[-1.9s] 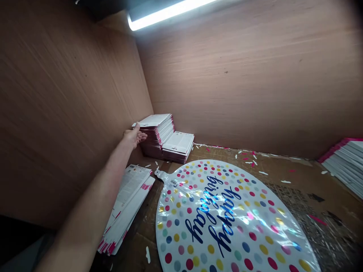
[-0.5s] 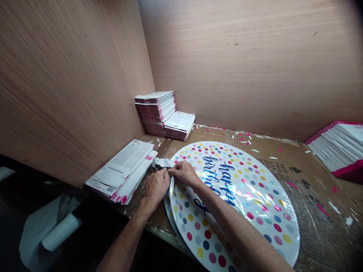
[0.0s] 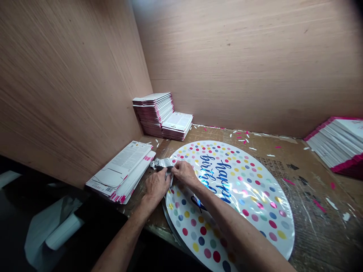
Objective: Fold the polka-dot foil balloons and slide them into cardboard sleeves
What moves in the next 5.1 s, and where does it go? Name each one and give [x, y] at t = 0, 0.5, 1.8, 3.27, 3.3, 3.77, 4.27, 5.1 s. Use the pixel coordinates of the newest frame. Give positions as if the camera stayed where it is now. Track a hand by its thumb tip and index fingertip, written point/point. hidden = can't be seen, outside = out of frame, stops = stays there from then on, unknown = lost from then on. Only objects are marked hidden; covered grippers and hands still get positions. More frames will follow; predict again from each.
polka-dot foil balloon: [227, 198] [219, 199] [223, 197] [237, 201] [234, 199] [236, 191] [237, 165] [234, 167]
left hand: [170, 173]/[167, 173] [180, 174]/[180, 175] [188, 206]/[184, 186] [217, 228]/[206, 210] [214, 222]/[204, 207] [210, 177]/[215, 176] [208, 165]/[205, 161] [223, 153]/[218, 146]
right hand: [175, 169]/[174, 173] [219, 170]/[221, 175] [243, 180]/[244, 169] [295, 243]/[301, 221] [293, 242]/[291, 218] [268, 192]/[257, 194] [277, 180]/[275, 188] [260, 185]/[249, 177]

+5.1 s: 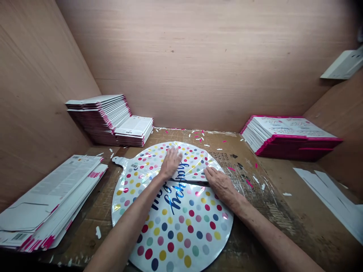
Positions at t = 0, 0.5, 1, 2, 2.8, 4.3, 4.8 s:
polka-dot foil balloon: [194, 166] [215, 169] [179, 202] [167, 187] [168, 216] [176, 232] [184, 230]
white cardboard sleeve: [51, 193] [51, 193] [51, 193] [51, 193] [51, 193] [51, 193] [91, 195]
left hand: [181, 155]/[178, 149] [177, 144]/[178, 147] [161, 205]/[172, 197] [154, 197]/[154, 182] [148, 217]/[169, 209] [130, 195]/[130, 186] unknown
right hand: [213, 179]/[205, 173] [247, 197]/[243, 200] [190, 240]/[186, 203] [176, 181]/[181, 190] [186, 231]/[176, 229] [172, 210]/[184, 215] [181, 210]/[188, 215]

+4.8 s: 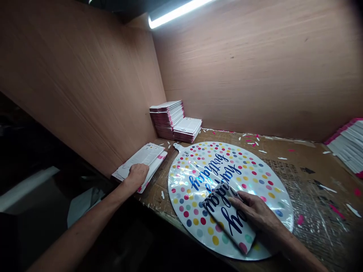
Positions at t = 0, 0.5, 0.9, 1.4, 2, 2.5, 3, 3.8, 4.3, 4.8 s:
polka-dot foil balloon: [230, 218] [262, 250] [229, 236] [224, 218] [224, 206] [228, 201] [226, 219] hidden hidden hidden
white cardboard sleeve: [161, 167] [185, 176] [206, 183] [201, 173] [209, 171] [219, 169] [228, 185] [244, 215] [254, 233] [252, 231]
right hand: [228, 199]/[235, 208] [259, 227]/[259, 230] [230, 211]/[235, 220] [227, 199]/[233, 200] [229, 188]/[233, 192] [230, 223]/[237, 198] [230, 224]/[222, 203] [245, 263]/[240, 245] [257, 259]/[249, 252] outside

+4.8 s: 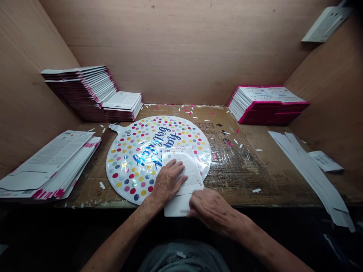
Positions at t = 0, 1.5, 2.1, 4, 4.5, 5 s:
white cardboard sleeve: [183, 180] [181, 170] [191, 178] [122, 103] stops
left hand: [185, 176]/[188, 169] [180, 195]/[179, 198] [177, 195]/[172, 180] [105, 105]/[105, 108] unknown
right hand: [188, 211]/[197, 210] [189, 195]/[192, 197] [201, 208]/[193, 200] unknown

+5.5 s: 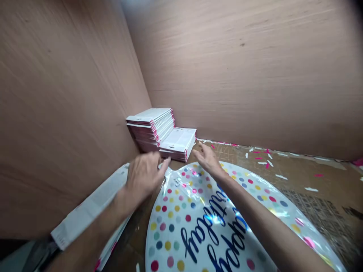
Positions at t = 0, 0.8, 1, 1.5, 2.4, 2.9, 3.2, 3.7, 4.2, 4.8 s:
polka-dot foil balloon: [227, 227] [256, 268] [254, 262] [254, 264] [249, 271] [246, 259] [240, 252] outside outside [253, 270]
left hand: [166, 162]/[157, 164] [153, 255]/[151, 263] [154, 221]/[159, 223] [165, 203]/[160, 210] outside outside/[256, 260] outside unknown
right hand: [194, 151]/[196, 146] [159, 216]/[163, 213] [166, 212]/[170, 222] [158, 219]/[168, 221] [237, 215]/[239, 220] [313, 267]/[311, 262] [271, 241]/[262, 214] unknown

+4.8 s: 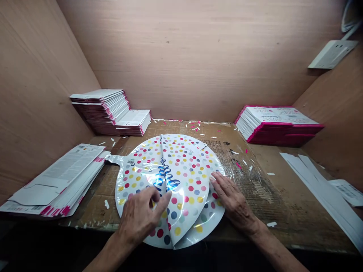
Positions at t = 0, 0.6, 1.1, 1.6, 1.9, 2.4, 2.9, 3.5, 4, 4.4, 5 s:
polka-dot foil balloon: [184, 185] [188, 150] [185, 152] [185, 153] [183, 150] [185, 151] [187, 173] [164, 186] [162, 170] [163, 168] [167, 186]
left hand: [173, 194]/[164, 201] [166, 163]/[170, 170] [165, 162]/[162, 159] [178, 155]/[170, 147] [179, 149]/[170, 141] [171, 141]/[165, 139] [175, 186]/[184, 176] [149, 199]/[158, 191] [143, 181]/[140, 177] [154, 171]/[153, 161] [143, 193]/[164, 184]
right hand: [220, 193]/[212, 180] [196, 141]/[199, 142] [210, 151]/[211, 154] [202, 161]/[198, 149] [194, 166]/[193, 152] [203, 157]/[193, 154] [185, 206]/[183, 180] [183, 204]/[171, 190] [168, 168]/[175, 175] [164, 171]/[166, 166] [180, 198]/[172, 194]

